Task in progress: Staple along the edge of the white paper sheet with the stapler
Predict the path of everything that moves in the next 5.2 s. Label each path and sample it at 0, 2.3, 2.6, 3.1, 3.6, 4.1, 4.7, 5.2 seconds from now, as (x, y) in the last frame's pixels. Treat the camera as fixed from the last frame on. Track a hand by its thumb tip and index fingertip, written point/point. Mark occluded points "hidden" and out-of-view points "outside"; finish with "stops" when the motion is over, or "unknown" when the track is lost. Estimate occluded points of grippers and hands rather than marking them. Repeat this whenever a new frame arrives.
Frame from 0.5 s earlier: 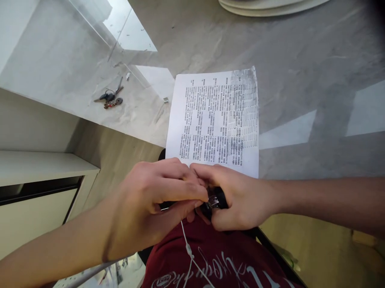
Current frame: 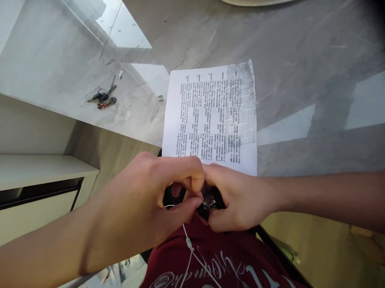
black stapler: (210, 202) (217, 203) (216, 201) (215, 200) (215, 202) (210, 194) (213, 193) (203, 180)
left hand: (189, 195)/(199, 197) (193, 197)/(194, 200) (196, 197)/(199, 191) (192, 197)/(195, 188) (193, 193)/(195, 192) (190, 166)/(188, 165) (209, 207)/(196, 163) (188, 189)/(196, 172)
right hand: (213, 221)/(194, 203) (215, 222)/(212, 220) (216, 223)/(210, 220) (213, 223)/(216, 207) (217, 224)/(215, 209) (212, 218)/(197, 187) (216, 212)/(215, 183) (206, 195)/(209, 174)

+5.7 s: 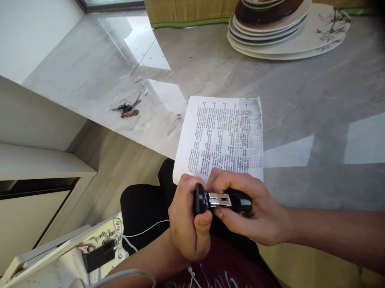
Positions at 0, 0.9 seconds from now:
black stapler: (221, 201) (230, 210)
left hand: (211, 214)/(211, 194) (226, 226)/(224, 195)
right hand: (217, 215)/(225, 207) (229, 224)/(230, 216)

